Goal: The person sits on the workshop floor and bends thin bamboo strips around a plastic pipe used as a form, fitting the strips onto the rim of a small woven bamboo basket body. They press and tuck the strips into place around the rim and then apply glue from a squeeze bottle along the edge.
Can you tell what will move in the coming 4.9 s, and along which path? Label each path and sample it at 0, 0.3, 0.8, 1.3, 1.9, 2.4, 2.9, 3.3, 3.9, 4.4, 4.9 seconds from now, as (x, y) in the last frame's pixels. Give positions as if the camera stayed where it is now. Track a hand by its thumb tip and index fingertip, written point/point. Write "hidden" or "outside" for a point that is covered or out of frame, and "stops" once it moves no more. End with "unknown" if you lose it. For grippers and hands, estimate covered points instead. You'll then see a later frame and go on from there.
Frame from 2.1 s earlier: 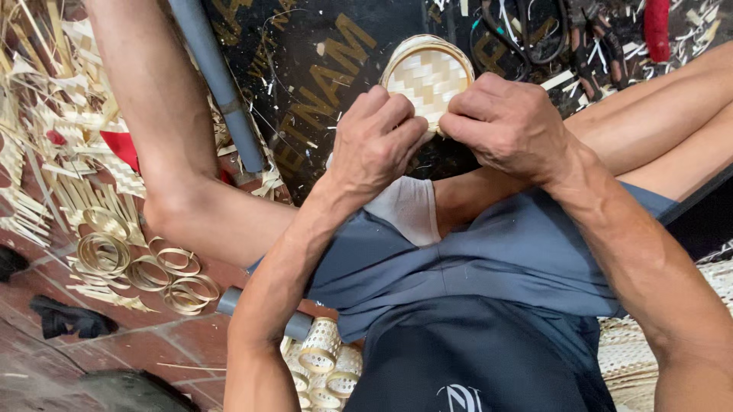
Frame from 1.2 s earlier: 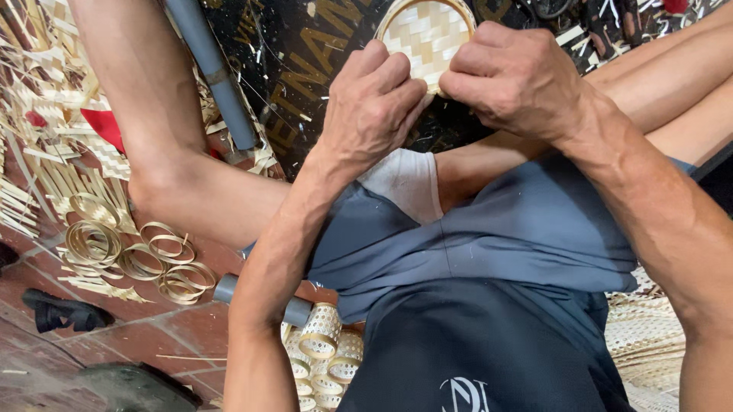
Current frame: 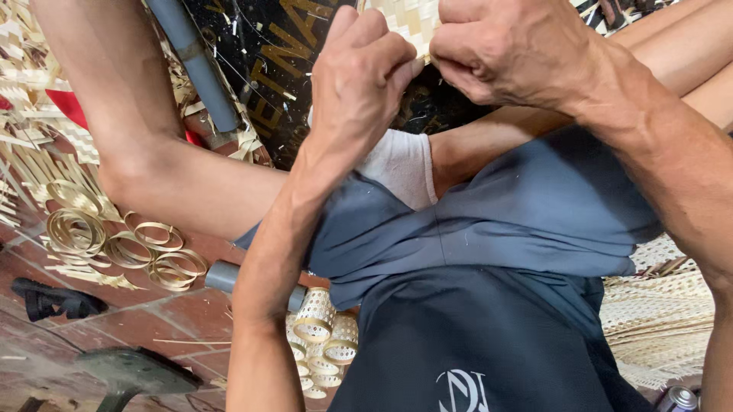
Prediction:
small woven bamboo basket: (407, 21) (403, 19) (397, 18) (379, 10) outside outside outside outside outside outside outside
left hand: (418, 62)/(404, 57) (415, 58)/(403, 51) (395, 50)/(386, 44) (393, 47)/(379, 37) (392, 44)/(375, 34) (369, 33)/(369, 17) (364, 20)/(364, 10) (391, 7)/(389, 2) (385, 20)/(396, 2) (378, 39)/(394, 14) (346, 11)/outside
right hand: (435, 61)/(458, 56) (430, 52)/(456, 51) (431, 43)/(452, 49) (435, 46)/(436, 35) (430, 46)/(440, 35) (410, 17)/(429, 13) outside outside outside (405, 1)/outside outside

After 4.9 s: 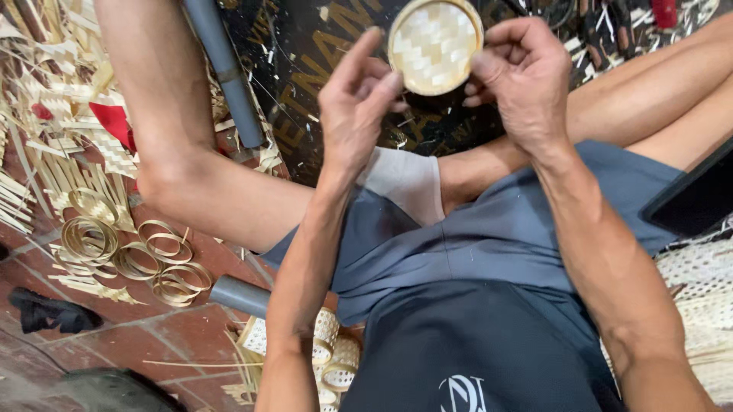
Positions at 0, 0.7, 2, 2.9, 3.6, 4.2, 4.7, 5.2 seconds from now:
small woven bamboo basket: (435, 46) (413, 66) (386, 98) (390, 114) (406, 124) (408, 132) (408, 149) (411, 131)
long grey plastic pipe: (226, 63) (226, 63) (226, 63) (226, 63) (226, 63) (226, 63) (264, 104) (486, 234)
left hand: (397, 77)/(377, 33) (367, 102)/(370, 92) (350, 105)/(328, 80) (362, 116)/(350, 77) (380, 96)/(387, 73) (394, 106)/(392, 76) (304, 147)/(263, 104) (403, 179)/(372, 116)
right hand: (471, 46)/(483, 34) (455, 68)/(459, 48) (421, 75)/(418, 61) (411, 91)/(414, 69) (424, 92)/(416, 53) (414, 97)/(413, 89) (484, 88)/(471, 62) (458, 222)/(505, 160)

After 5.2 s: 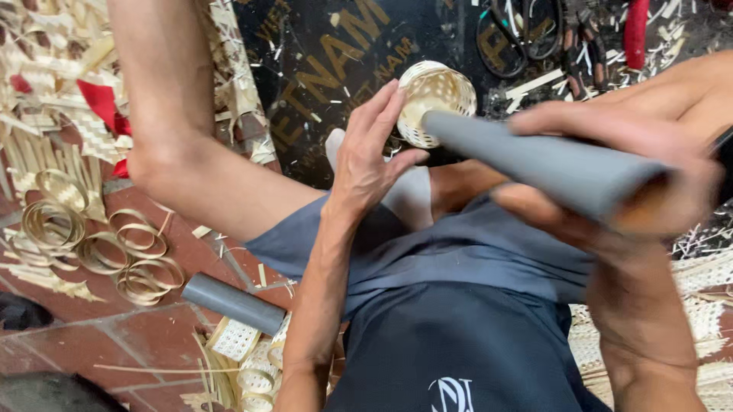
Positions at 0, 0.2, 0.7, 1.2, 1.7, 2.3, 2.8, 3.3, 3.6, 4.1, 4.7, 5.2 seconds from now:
small woven bamboo basket: (435, 103) (439, 99) (438, 103) (435, 114) (430, 110) (433, 106) (440, 106) (438, 107) (438, 106) (444, 108) (428, 105) (355, 132)
long grey plastic pipe: (544, 164) (483, 135) (468, 152) (472, 163) (480, 148) (459, 139) (470, 163) (511, 136) (495, 135) (501, 122) outside outside
left hand: (420, 155)/(400, 81) (419, 151)/(407, 88) (417, 155)/(403, 94) (420, 153)/(401, 93) (421, 152)/(401, 95) (422, 152)/(404, 95) (421, 152)/(405, 96) (428, 148)/(411, 88) (426, 147)/(407, 91) (427, 149)/(410, 94) (383, 120)/(384, 109) (319, 137)/(328, 108)
right hand: (499, 171)/(557, 102) (435, 165)/(487, 94) (441, 178)/(470, 127) (451, 164)/(480, 125) (452, 149)/(478, 113) (435, 153)/(468, 111) (437, 170)/(463, 124) (450, 125)/(477, 87) (455, 145)/(484, 111) (491, 137)/(521, 93) (524, 56)/(502, 53) (423, 34)/(392, 9)

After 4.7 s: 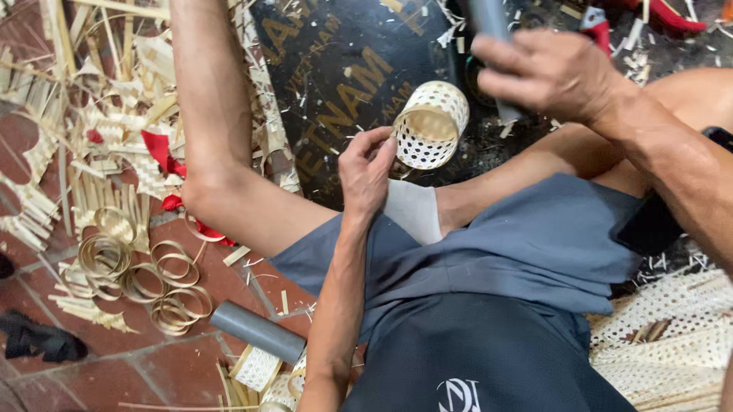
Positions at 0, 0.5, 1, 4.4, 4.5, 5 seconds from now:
small woven bamboo basket: (431, 125) (370, 152) (385, 123) stops
long grey plastic pipe: (493, 29) (406, 23) (435, 27) (435, 27) outside (376, 34)
thin bamboo strip: hidden hidden hidden outside outside (580, 94)
left hand: (391, 141)/(391, 133) (333, 159)/(341, 134) (349, 136)/(348, 126) outside outside (371, 80)/(358, 20)
right hand: (512, 75)/(491, 72) (421, 64)/(393, 46) (462, 46)/(437, 18) outside outside (639, 93)/(631, 89)

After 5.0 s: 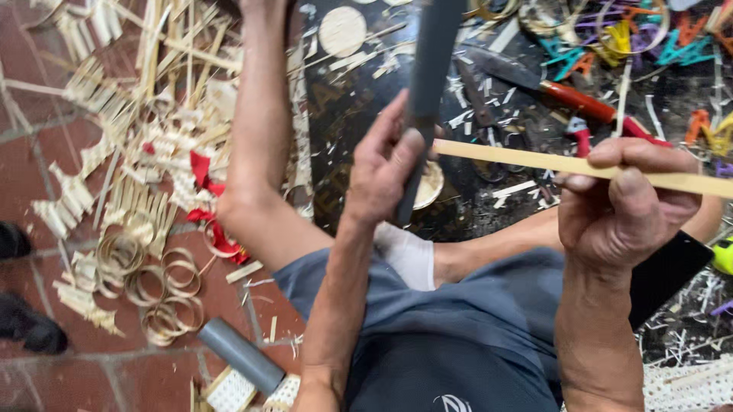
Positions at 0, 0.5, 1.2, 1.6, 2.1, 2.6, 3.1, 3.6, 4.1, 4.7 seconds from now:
long grey plastic pipe: (426, 97) (392, 150) (482, 295) (392, 181) (475, 267) (455, 189) (466, 229) (394, 168) (297, 106) (311, 161)
thin bamboo strip: (584, 168) (492, 210) (441, 225) (417, 217) (446, 264) (435, 214) (446, 253) (397, 177) (373, 142) (438, 177)
left hand: (415, 131)/(411, 88) (363, 194)/(401, 183) (416, 290)/(431, 274) (365, 207)/(401, 191) (435, 271)/(449, 233) (429, 235)/(425, 191) (432, 247)/(460, 258) (382, 179)/(405, 174) (315, 129)/(306, 127) (328, 154)/(308, 139)
right hand: (632, 174)/(627, 170) (560, 225)/(530, 209) (429, 153)/(421, 157) (433, 243)/(424, 218) (461, 268)/(453, 250) (458, 227)/(471, 178) (452, 252)/(447, 209) (404, 175)/(397, 128) (408, 164)/(401, 159) (423, 194)/(424, 195)

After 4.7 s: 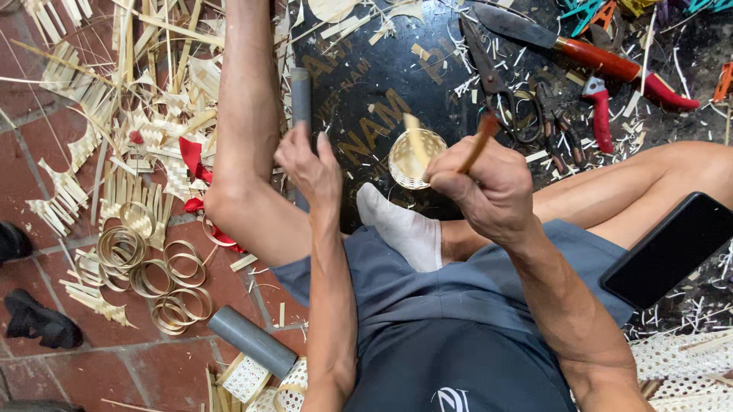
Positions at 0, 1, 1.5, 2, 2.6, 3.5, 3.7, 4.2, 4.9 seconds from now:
small woven bamboo basket: (417, 159) (417, 159) (417, 159) (417, 159) (417, 159) (429, 173) (425, 171) (413, 176) (414, 170)
thin bamboo strip: (452, 154) (477, 220) (515, 182) (483, 200) (393, 163) (564, 170) (558, 166) (541, 164) (476, 221)
left hand: (324, 132)/(301, 117) (347, 213)/(361, 199) (399, 168)/(392, 151) (371, 217)/(380, 205) (387, 215)/(384, 200) (388, 178)/(390, 162) (384, 182)/(384, 166) (408, 169)/(414, 160) (336, 188)/(348, 173)
right hand: (435, 176)/(436, 176) (587, 174)/(556, 177) (648, 180)/(605, 182) (597, 178)/(559, 178) (480, 217)/(473, 200) (518, 239)/(538, 222) (513, 237)/(531, 220) (498, 244)/(515, 226) (614, 243)/(589, 237)

